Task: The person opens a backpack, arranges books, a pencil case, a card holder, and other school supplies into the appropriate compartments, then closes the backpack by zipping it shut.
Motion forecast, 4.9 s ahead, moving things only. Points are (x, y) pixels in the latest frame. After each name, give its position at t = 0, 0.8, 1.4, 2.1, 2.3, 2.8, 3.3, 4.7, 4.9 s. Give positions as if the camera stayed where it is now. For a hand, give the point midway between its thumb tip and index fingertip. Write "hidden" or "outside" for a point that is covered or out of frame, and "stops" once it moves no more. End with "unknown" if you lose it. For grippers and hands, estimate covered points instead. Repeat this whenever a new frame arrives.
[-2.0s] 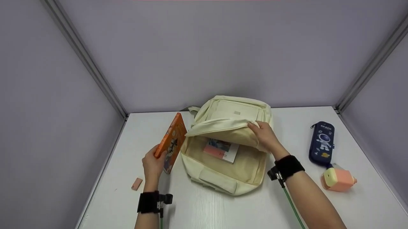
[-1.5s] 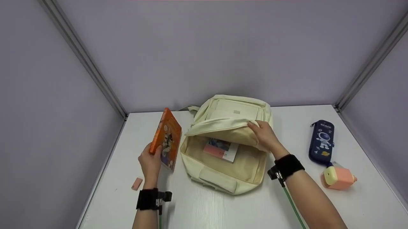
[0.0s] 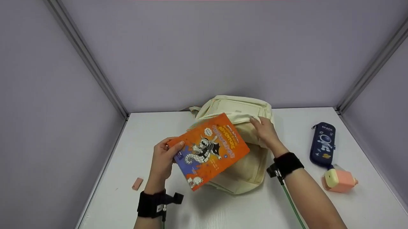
orange illustrated book: (208, 151) (213, 161) (215, 152) (221, 151) (220, 152) (223, 149) (224, 149) (225, 155) (225, 155)
cream backpack: (245, 135) (231, 138) (231, 136) (231, 137) (231, 136) (232, 137) (231, 136) (233, 140) (233, 142)
left hand: (182, 140) (189, 151) (195, 148) (203, 151) (202, 154) (203, 150) (205, 150) (204, 138) (205, 145)
right hand: (251, 122) (251, 122) (252, 123) (252, 124) (251, 124) (251, 123) (251, 125) (251, 135) (250, 137)

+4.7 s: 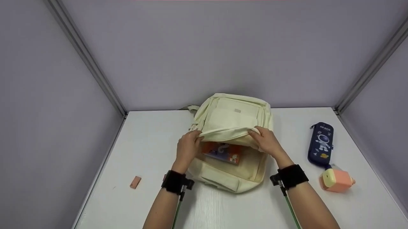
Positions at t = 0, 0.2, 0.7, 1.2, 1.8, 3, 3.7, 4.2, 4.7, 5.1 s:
left hand: (202, 136) (203, 143) (209, 161) (214, 176) (217, 170) (187, 139) (187, 145) (187, 147) (190, 148) (191, 155)
right hand: (249, 134) (248, 136) (254, 154) (252, 161) (239, 167) (236, 163) (233, 164) (232, 163) (225, 158) (226, 156)

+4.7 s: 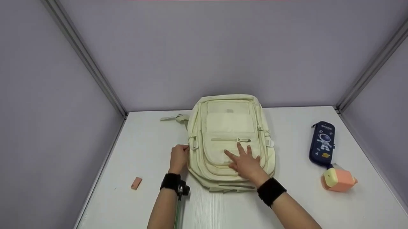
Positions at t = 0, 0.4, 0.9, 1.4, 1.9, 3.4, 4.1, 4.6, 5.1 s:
left hand: (190, 148) (192, 156) (189, 169) (193, 177) (198, 181) (210, 185) (209, 173) (206, 172) (212, 167)
right hand: (226, 158) (227, 156) (227, 155) (227, 155) (227, 154) (227, 162) (209, 179) (211, 182) (214, 176)

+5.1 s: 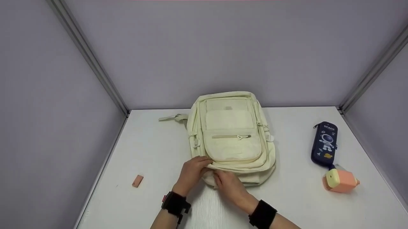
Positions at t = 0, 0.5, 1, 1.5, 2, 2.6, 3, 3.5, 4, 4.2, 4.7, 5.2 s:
left hand: (211, 166) (211, 163) (211, 163) (210, 164) (210, 165) (240, 172) (242, 174) (242, 177) (239, 181) (239, 181) (237, 182) (235, 185)
right hand: (213, 175) (223, 174) (237, 178) (251, 180) (260, 179) (254, 176) (257, 176) (274, 174) (277, 164) (277, 162) (276, 154) (274, 145)

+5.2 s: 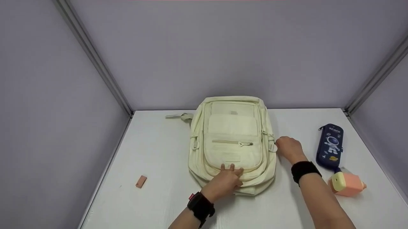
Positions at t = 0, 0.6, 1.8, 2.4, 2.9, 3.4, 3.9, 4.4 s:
left hand: (239, 188) (239, 189) (234, 171) stops
right hand: (278, 148) (275, 147) (266, 134) (264, 136) (266, 150) (266, 158) (268, 167) (271, 174)

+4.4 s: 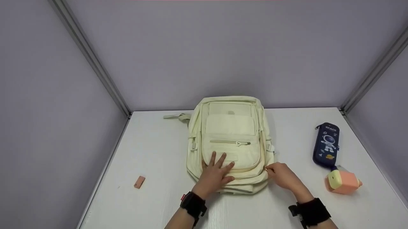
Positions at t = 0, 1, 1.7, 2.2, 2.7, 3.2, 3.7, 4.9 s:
left hand: (233, 170) (233, 171) (233, 176) (236, 180) (235, 179) (226, 179) (211, 181) (192, 159)
right hand: (268, 173) (245, 182) (239, 183) (237, 183) (241, 175) (243, 176) (241, 172) (242, 172)

